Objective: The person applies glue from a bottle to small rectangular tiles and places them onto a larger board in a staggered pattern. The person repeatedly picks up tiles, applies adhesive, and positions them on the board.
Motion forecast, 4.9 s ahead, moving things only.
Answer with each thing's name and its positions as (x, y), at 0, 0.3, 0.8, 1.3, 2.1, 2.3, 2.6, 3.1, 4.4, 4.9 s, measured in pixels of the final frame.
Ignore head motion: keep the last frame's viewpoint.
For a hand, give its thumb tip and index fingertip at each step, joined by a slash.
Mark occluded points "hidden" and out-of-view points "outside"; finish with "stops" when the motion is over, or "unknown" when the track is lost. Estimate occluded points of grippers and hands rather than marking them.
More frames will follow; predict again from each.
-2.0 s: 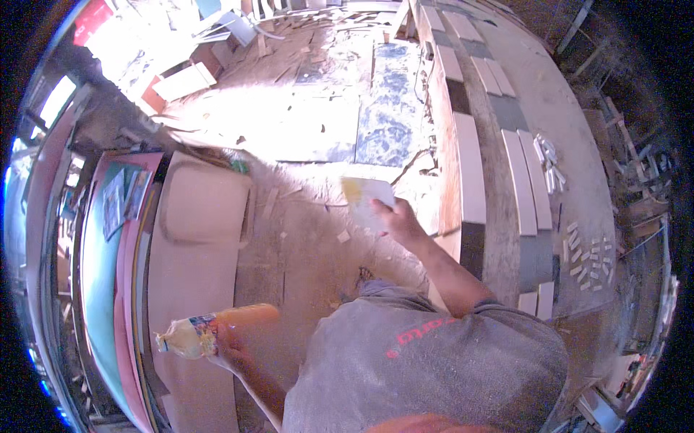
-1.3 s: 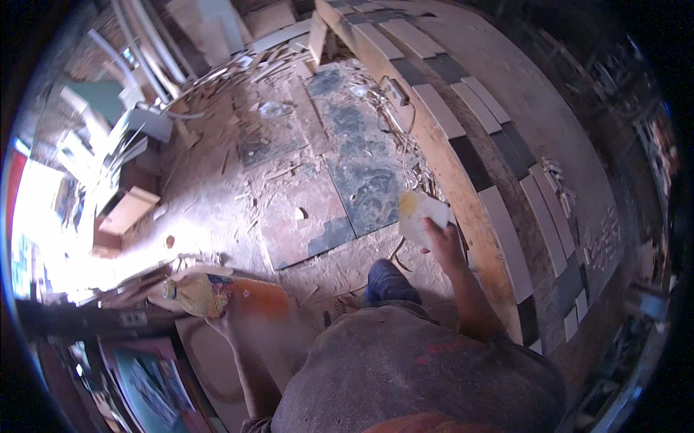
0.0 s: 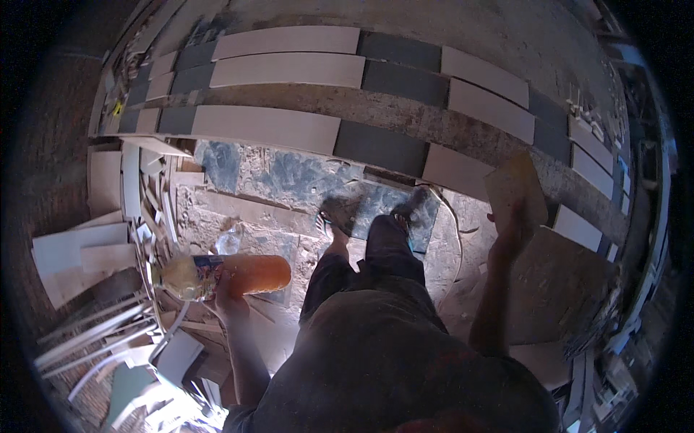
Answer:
plastic bottle of amber glue: (224, 275) (216, 253) (212, 245) (196, 238) (171, 182) (189, 171) (203, 166) (198, 105) (280, 22) (267, 26)
square white glue spreader card: (516, 192) (500, 209) (501, 167) (437, 145) (395, 186) (380, 169) (372, 172) (435, 180) (382, 164) (389, 164)
left hand: (229, 274)/(220, 265) (222, 251)/(213, 244) (218, 246)/(199, 242) (204, 235)/(188, 230) (180, 185)/(163, 166) (197, 180)/(174, 158) (215, 177)/(185, 145) (210, 124)/(198, 84) (251, 55)/outside (249, 55)/(277, 5)
right hand: (517, 202)/(515, 196) (491, 223)/(507, 218) (497, 170)/(503, 171) (433, 138)/(451, 141) (392, 212)/(394, 186) (387, 192)/(381, 162) (377, 192)/(372, 167) (432, 193)/(437, 176) (404, 180)/(404, 155) (414, 181)/(411, 156)

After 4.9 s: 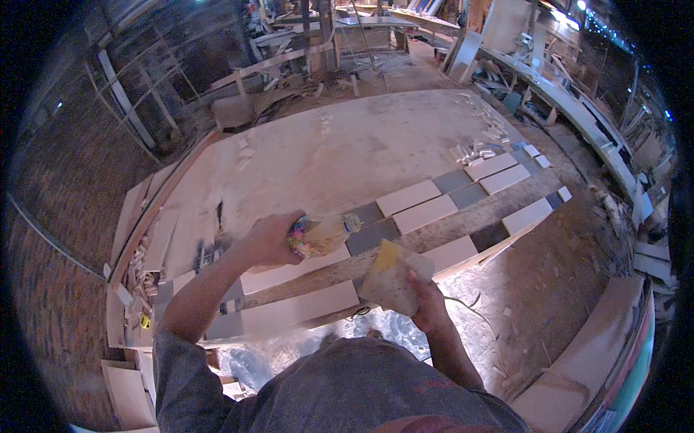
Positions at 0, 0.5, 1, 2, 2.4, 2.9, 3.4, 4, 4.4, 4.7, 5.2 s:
plastic bottle of amber glue: (303, 238) (301, 244) (301, 245) (300, 241) (301, 241) (306, 243) (313, 236) (282, 231) (283, 238) stops
square white glue spreader card: (396, 277) (385, 280) (369, 293) (368, 288) (370, 285) (373, 282) (366, 281) (454, 277) (460, 268) stops
left hand: (300, 257)/(301, 224) (289, 263)/(296, 223) (287, 252)/(298, 226) (287, 247)/(299, 222) (288, 248)/(299, 223) (289, 260)/(295, 227) (309, 263)/(302, 227) (294, 239)/(276, 224) (298, 244)/(274, 229) (295, 254)/(263, 242) (340, 328)/(328, 294)
right hand: (412, 273)/(402, 268) (397, 278)/(393, 268) (383, 285)/(376, 281) (381, 279)/(373, 276) unknown

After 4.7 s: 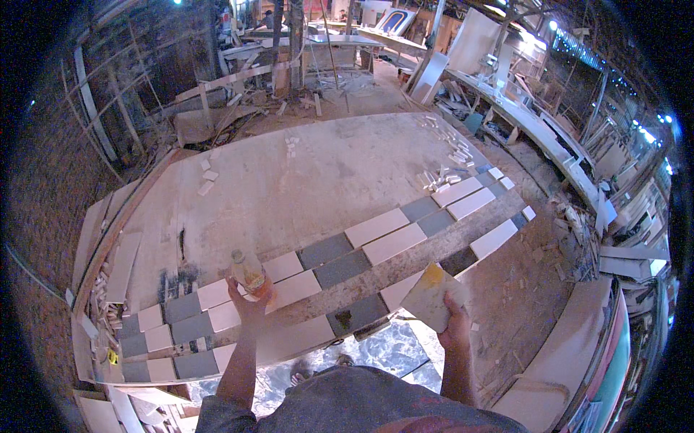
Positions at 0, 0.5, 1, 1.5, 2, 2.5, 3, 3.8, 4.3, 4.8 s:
square white glue spreader card: (435, 298) (434, 301) (378, 318) (353, 326) (354, 323) (355, 328) (360, 329) (350, 323) (357, 335) (369, 318)
left hand: (266, 289)/(233, 277) (317, 361)/(302, 328) (312, 351)/(310, 331) stops
right hand: (449, 295)/(445, 287) (437, 308)/(440, 298) (386, 327)/(379, 317) (366, 334)/(347, 324) (364, 330)/(348, 321) (365, 335)/(350, 327) (371, 336)/(355, 328) (359, 331)/(344, 322) (366, 340)/(352, 335) (380, 324)/(367, 317)

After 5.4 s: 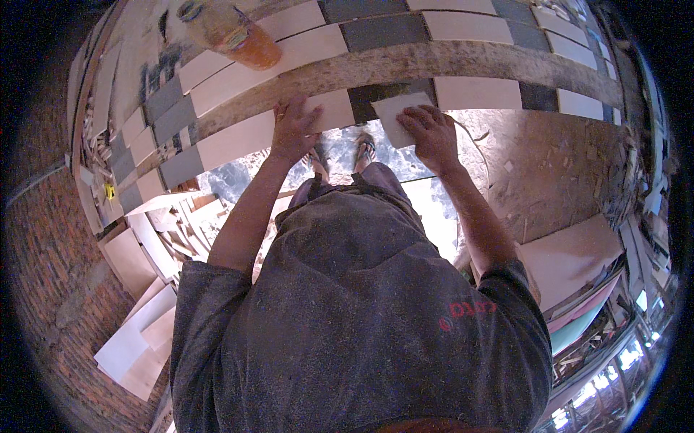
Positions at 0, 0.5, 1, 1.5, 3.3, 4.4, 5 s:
square white glue spreader card: (403, 118) (393, 106) (417, 116) (429, 96) (443, 105) stops
right hand: (418, 129)/(403, 115) (405, 117)/(391, 104) (434, 134)/(430, 122) (438, 114)/(435, 103) (442, 124)/(445, 116) (437, 117)/(438, 109) (444, 122)/(445, 115)

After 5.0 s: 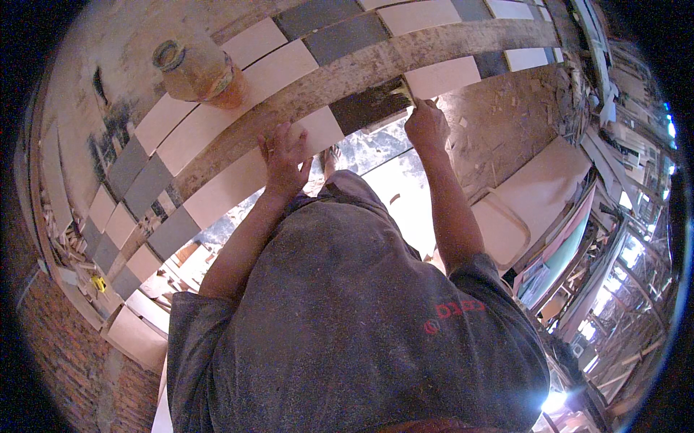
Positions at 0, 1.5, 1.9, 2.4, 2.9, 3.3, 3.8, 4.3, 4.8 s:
square white glue spreader card: (411, 94) (383, 102) (381, 116) (386, 115) (380, 106) (378, 104) (379, 108) (383, 132) (414, 92)
right hand: (418, 112)/(416, 105) (399, 117)/(391, 107) (403, 126)/(389, 116) (409, 124)/(390, 111) (395, 115)/(378, 101) (395, 114)/(376, 98) (394, 118)/(377, 104) (402, 141)/(385, 131) (420, 105)/(421, 102)

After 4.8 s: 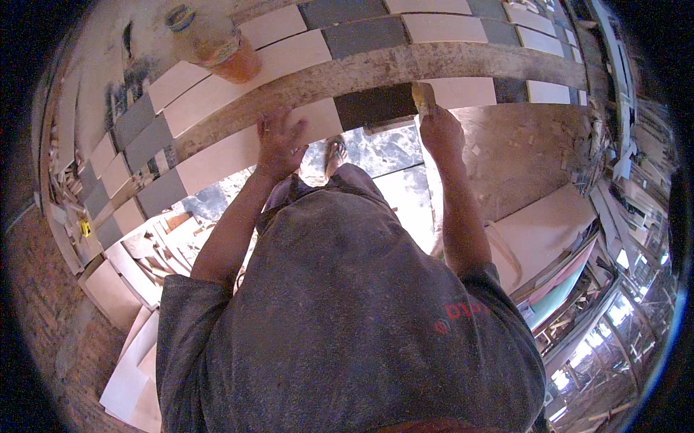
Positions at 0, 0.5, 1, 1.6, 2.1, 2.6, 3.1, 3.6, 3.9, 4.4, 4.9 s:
square white glue spreader card: (424, 101) (421, 100) (402, 102) (374, 117) (374, 112) (366, 111) (365, 119) (401, 124) (392, 108) (305, 132) (293, 175)
left hand: (305, 147)/(305, 121) (308, 145)/(308, 121) (305, 144)/(308, 120) (305, 143)/(306, 119) (304, 147)/(304, 119) (301, 147)/(303, 120) (303, 148)/(303, 120) (311, 143)/(309, 115) (294, 166)/(279, 141) (181, 213)/(165, 201) (217, 199)/(196, 162)
right hand: (428, 115)/(430, 113) (425, 116)/(426, 113) (412, 119)/(408, 111) (399, 133)/(388, 125) (398, 120)/(378, 106) (384, 119)/(367, 104) (385, 124)/(369, 116) (414, 138)/(408, 129) (403, 121)/(399, 102) (316, 147)/(320, 132) (293, 187)/(303, 170)

